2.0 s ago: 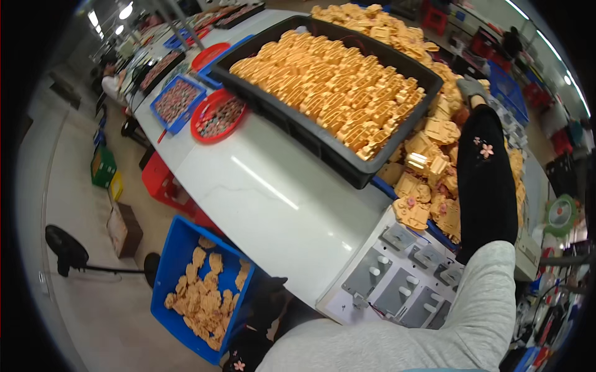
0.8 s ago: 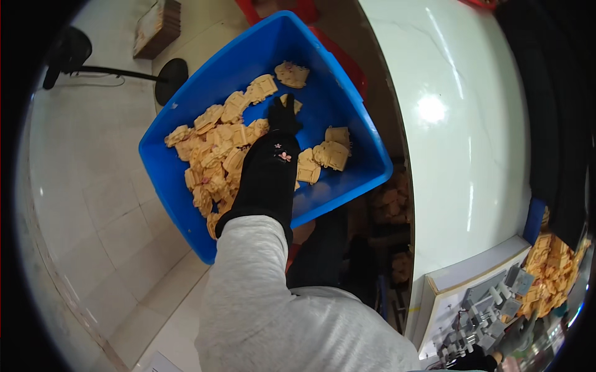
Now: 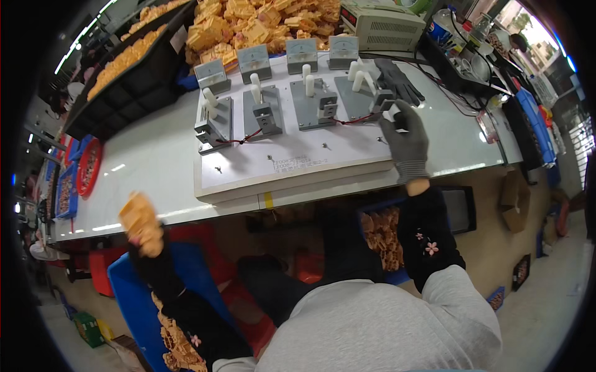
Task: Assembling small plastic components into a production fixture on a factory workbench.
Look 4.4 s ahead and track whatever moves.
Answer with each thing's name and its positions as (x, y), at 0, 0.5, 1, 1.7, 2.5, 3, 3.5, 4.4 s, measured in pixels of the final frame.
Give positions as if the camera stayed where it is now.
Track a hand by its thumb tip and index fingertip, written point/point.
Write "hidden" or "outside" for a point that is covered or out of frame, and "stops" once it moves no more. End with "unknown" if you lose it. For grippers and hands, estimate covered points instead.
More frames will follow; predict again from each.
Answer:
orange plastic gearbox component: (142, 224) (356, 57) (347, 59) (356, 79) stops
orange plastic gearbox component: hidden hidden hidden hidden (192, 293) (161, 326) (133, 236) (296, 78)
left hand: (136, 244)/(138, 230) (354, 60)/(331, 33) (351, 73)/(349, 57) (137, 257)/(132, 251) (194, 295)/(180, 287) (161, 317)/(155, 317) (126, 251)/(123, 242) (316, 77)/(304, 70)
right hand: (384, 118)/(397, 98) (367, 116)/(372, 110) (364, 117)/(370, 109) (389, 94)/(390, 84) (423, 91)/(419, 85) (334, 114)/(341, 97) (321, 132)/(326, 112) (311, 138)/(318, 118)

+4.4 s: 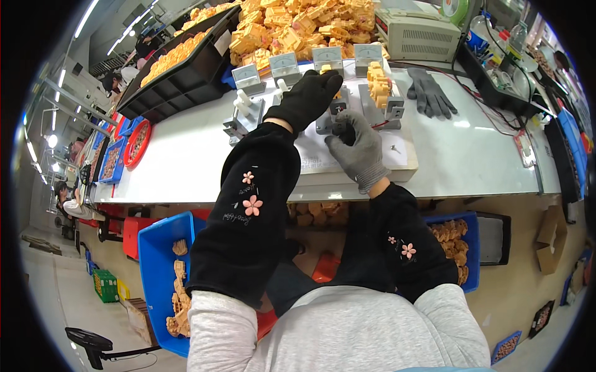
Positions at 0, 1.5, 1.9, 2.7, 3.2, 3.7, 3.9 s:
left hand: (343, 81)/(337, 75) (353, 121)/(342, 101) (395, 106)/(393, 99) (381, 132)/(388, 106) (327, 109)/(334, 101) (326, 105)/(339, 102) (318, 135)/(316, 122)
right hand: (332, 136)/(341, 118) (403, 106)/(408, 100) (406, 108)/(406, 96) (417, 111)/(412, 103) (350, 124)/(358, 111) (347, 121)/(356, 115) (352, 123)/(364, 117)

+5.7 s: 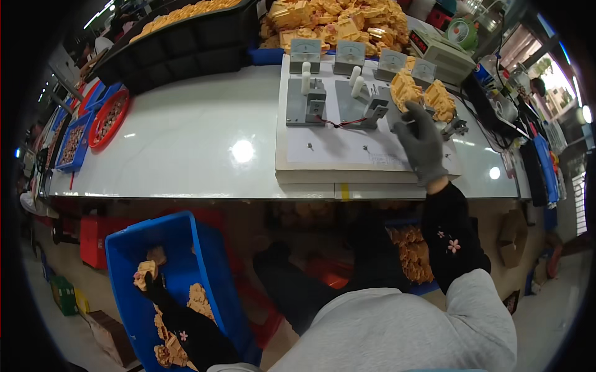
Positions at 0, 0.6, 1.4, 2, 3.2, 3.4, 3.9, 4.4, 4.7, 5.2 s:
orange plastic gearbox component: (145, 274) (318, 83) (355, 80) (374, 80) stops
orange plastic gearbox component: hidden hidden hidden (217, 273) (291, 56) (323, 58) (329, 73) stops
left hand: (141, 272)/(143, 268) (301, 84)/(297, 66) (389, 93)/(387, 77) (219, 262)/(197, 257) (275, 42)/(267, 41) (309, 44)/(302, 38) (318, 63)/(318, 61) (290, 135)/(278, 118) (314, 106)/(292, 87) (327, 75)/(311, 67)
right hand: (395, 126)/(405, 107) (376, 129)/(377, 111) (387, 118)/(391, 99) (402, 110)/(403, 101) (319, 146)/(314, 109) (323, 142)/(320, 107) (323, 137)/(327, 101) (365, 197)/(361, 186) (451, 156)/(453, 148) (448, 149)/(448, 141)

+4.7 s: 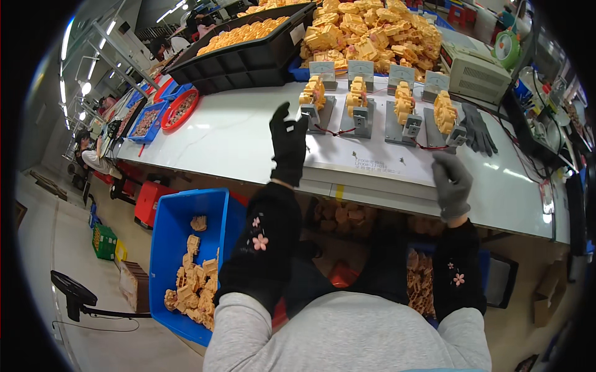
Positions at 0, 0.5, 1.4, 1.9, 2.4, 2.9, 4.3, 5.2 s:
left hand: (304, 121)/(287, 105) (317, 94)/(310, 88) (318, 126)/(315, 84) (316, 126)/(319, 91) (318, 125)/(324, 93) (312, 128)/(317, 91) (359, 128)/(361, 92) (359, 132)/(358, 90)

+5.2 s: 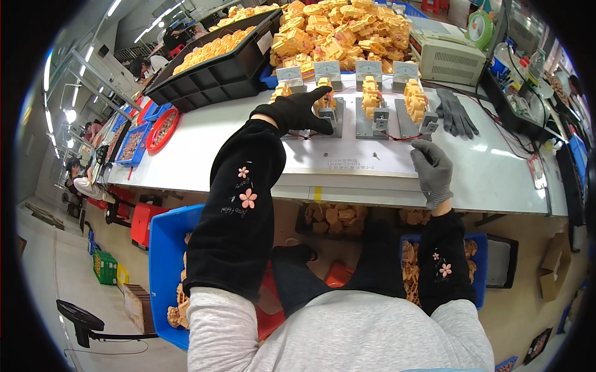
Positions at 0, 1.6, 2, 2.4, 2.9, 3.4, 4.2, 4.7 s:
left hand: (330, 132)/(327, 91) (422, 138)/(423, 92) (423, 140)/(421, 92) (426, 136)/(422, 92) (435, 135)/(423, 97) (438, 134)/(426, 97) (437, 133)/(423, 97) (437, 133)/(425, 106)
right hand: (415, 152)/(415, 145) (415, 157)/(414, 148) (413, 158)/(412, 149) (414, 156)/(414, 148) (415, 157)/(415, 148) (451, 158)/(451, 152) (382, 158)/(383, 144) (338, 168)/(339, 154)

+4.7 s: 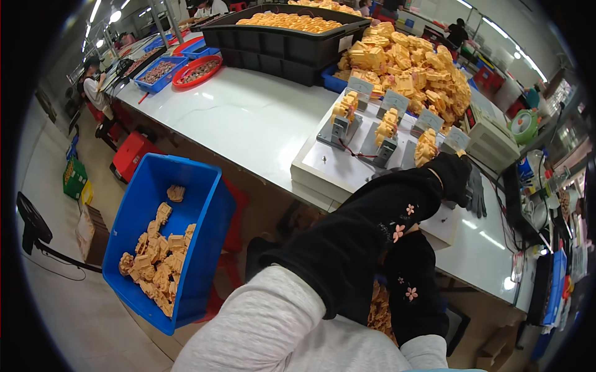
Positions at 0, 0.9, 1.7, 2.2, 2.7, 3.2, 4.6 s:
orange plastic gearbox component: (460, 155) (460, 155) (460, 155) (460, 155) (460, 155) (460, 155) (534, 85)
orange plastic gearbox component: (426, 148) (426, 148) (426, 148) (426, 148) (426, 148) (426, 148) (505, 87)
left hand: (463, 203)/(462, 175) (462, 200)/(463, 168) (469, 198)/(467, 173) (464, 195)/(463, 169) (450, 219)/(466, 193) (443, 221)/(460, 200) (425, 203)/(431, 184)
right hand: (364, 193)/(369, 180) (313, 157)/(320, 152) (343, 195)/(345, 180) (434, 255)/(444, 245) (454, 259)/(461, 253) (476, 184)/(482, 172) (503, 77)/(532, 69)

